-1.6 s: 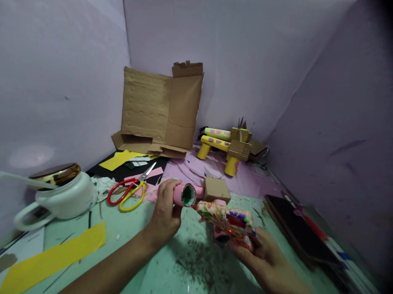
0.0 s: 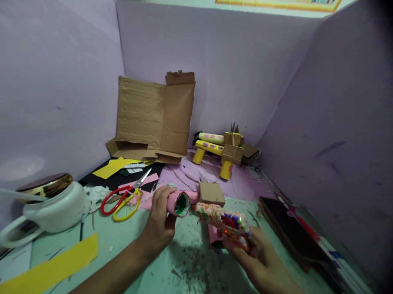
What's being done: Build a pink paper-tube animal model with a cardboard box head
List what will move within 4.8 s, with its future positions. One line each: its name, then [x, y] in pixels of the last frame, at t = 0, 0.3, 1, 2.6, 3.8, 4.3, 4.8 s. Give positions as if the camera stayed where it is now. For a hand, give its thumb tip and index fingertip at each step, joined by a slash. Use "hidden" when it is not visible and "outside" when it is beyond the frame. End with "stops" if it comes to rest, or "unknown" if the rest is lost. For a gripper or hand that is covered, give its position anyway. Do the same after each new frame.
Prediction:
colorful patterned hot glue gun: [222, 220] [222, 219] [226, 219] [222, 228] [219, 233] [215, 234] [215, 235]
short pink paper tube: [178, 203] [179, 204] [181, 208] [185, 214] [180, 210] stops
left hand: [174, 210]/[178, 190] [175, 211]/[179, 191] [175, 215]/[181, 194] [179, 219]/[189, 201] [175, 214]/[181, 193] stops
right hand: [224, 237]/[217, 236] [223, 237]/[217, 235] [222, 237]/[217, 230] [224, 243]/[217, 238] [224, 250]/[216, 228] stops

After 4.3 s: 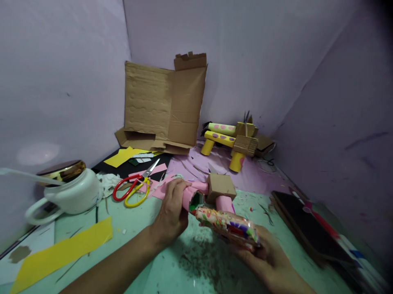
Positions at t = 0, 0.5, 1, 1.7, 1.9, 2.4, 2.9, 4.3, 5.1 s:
colorful patterned hot glue gun: [226, 225] [226, 226] [229, 226] [231, 223] [233, 221] [236, 218] [237, 216] [241, 214] [241, 214]
left hand: [186, 203]/[193, 185] [185, 203]/[191, 184] [181, 203]/[190, 183] [180, 203]/[188, 182] [181, 203]/[188, 182] [182, 202]/[189, 182] [183, 205]/[191, 184] [187, 210]/[197, 191] [187, 211]/[201, 194]
right hand: [234, 245]/[226, 230] [234, 243]/[226, 225] [236, 242]/[226, 223] [236, 240]/[230, 230] [238, 237]/[232, 226] [236, 234]/[230, 228] [237, 231]/[228, 222] [235, 231]/[230, 226] [240, 229]/[233, 230]

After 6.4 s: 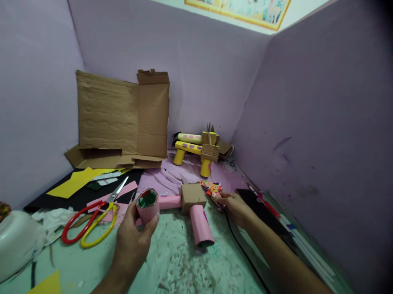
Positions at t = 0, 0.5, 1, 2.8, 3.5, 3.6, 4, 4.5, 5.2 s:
colorful patterned hot glue gun: [213, 190] [204, 187] stops
short pink paper tube: [148, 207] [135, 200] [123, 195] [164, 217] [161, 222] [160, 220] [164, 221] [164, 224] [166, 224]
pink tube animal model with cardboard box head: [185, 200] [184, 202] [184, 202] hidden [207, 206] [206, 207] [207, 209] [207, 212] [208, 213]
left hand: [158, 212]/[147, 201] [148, 202]/[138, 192] [138, 201]/[127, 190] [165, 227]/[162, 213] [153, 211]/[144, 187] [142, 202]/[136, 182] [158, 200]/[164, 193] [158, 204]/[165, 197] [158, 204]/[165, 198]
right hand: [213, 198]/[216, 199] [191, 193]/[193, 198] [190, 206]/[190, 191] unknown

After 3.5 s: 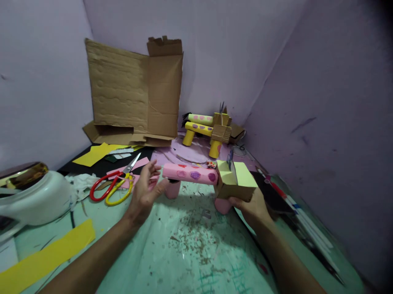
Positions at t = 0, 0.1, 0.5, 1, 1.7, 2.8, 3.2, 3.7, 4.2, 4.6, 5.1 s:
left hand: [166, 178]/[157, 160] [157, 170]/[150, 154] [171, 169]/[176, 165] [171, 173]/[177, 168] [170, 174]/[177, 169] [172, 173]/[179, 167] [170, 174]/[176, 168] [171, 174]/[176, 168] [171, 174]/[178, 168] [170, 174]/[178, 170] [160, 193]/[171, 171]
right hand: [228, 199]/[233, 170] [227, 198]/[234, 168] [228, 200]/[237, 165] [227, 203]/[236, 167] [227, 206]/[238, 167] [265, 178]/[273, 196] [265, 178]/[274, 196] [264, 176]/[273, 194] [285, 178]/[265, 180] [231, 202]/[236, 170] [231, 199]/[239, 172]

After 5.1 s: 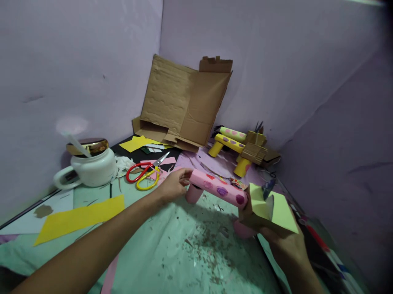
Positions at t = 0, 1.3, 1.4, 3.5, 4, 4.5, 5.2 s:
short pink paper tube: [193, 194] [193, 184] [194, 183] [187, 180] [186, 183] [187, 183] [189, 184]
pink tube animal model with cardboard box head: [246, 202] [243, 198] [241, 196] [235, 185] [228, 181] [233, 183] [235, 188]
left hand: [184, 191]/[198, 174] [198, 194]/[199, 184] [197, 193]/[199, 182] [193, 189]/[193, 176] [194, 192]/[192, 179] [192, 193]/[193, 182] [195, 194]/[195, 183]
right hand: [256, 223]/[270, 198] [258, 218]/[268, 197] [256, 218]/[267, 197] [250, 203]/[254, 178] [245, 198]/[248, 175] [242, 197]/[248, 181] [246, 208]/[253, 185]

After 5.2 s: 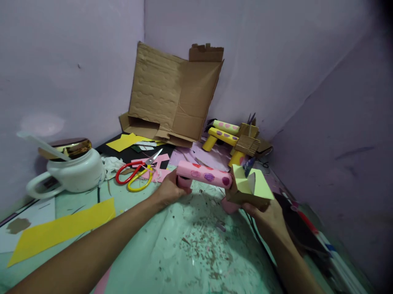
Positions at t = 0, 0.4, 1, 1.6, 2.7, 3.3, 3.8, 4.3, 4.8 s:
short pink paper tube: [184, 182] [184, 182] [188, 179] [194, 176] [188, 147] [238, 186] [249, 182] [254, 189] [244, 196]
pink tube animal model with cardboard box head: [230, 182] [229, 182] [238, 181] [243, 178] [222, 193] [223, 221] [225, 210] [243, 221] [231, 202]
left hand: [190, 192]/[190, 181] [189, 192]/[189, 182] [198, 185]/[193, 177] [186, 162]/[191, 159] [219, 178]/[212, 173] [217, 222]/[201, 213] [226, 133]/[219, 133] [283, 217]/[286, 174] [262, 206]/[264, 197]
right hand: [241, 202]/[247, 178] [243, 201]/[248, 177] [257, 200]/[250, 183] [264, 188]/[251, 177] [259, 215]/[217, 227] [283, 235]/[249, 179] [254, 218]/[251, 186] [237, 219]/[243, 192] [229, 219]/[237, 198]

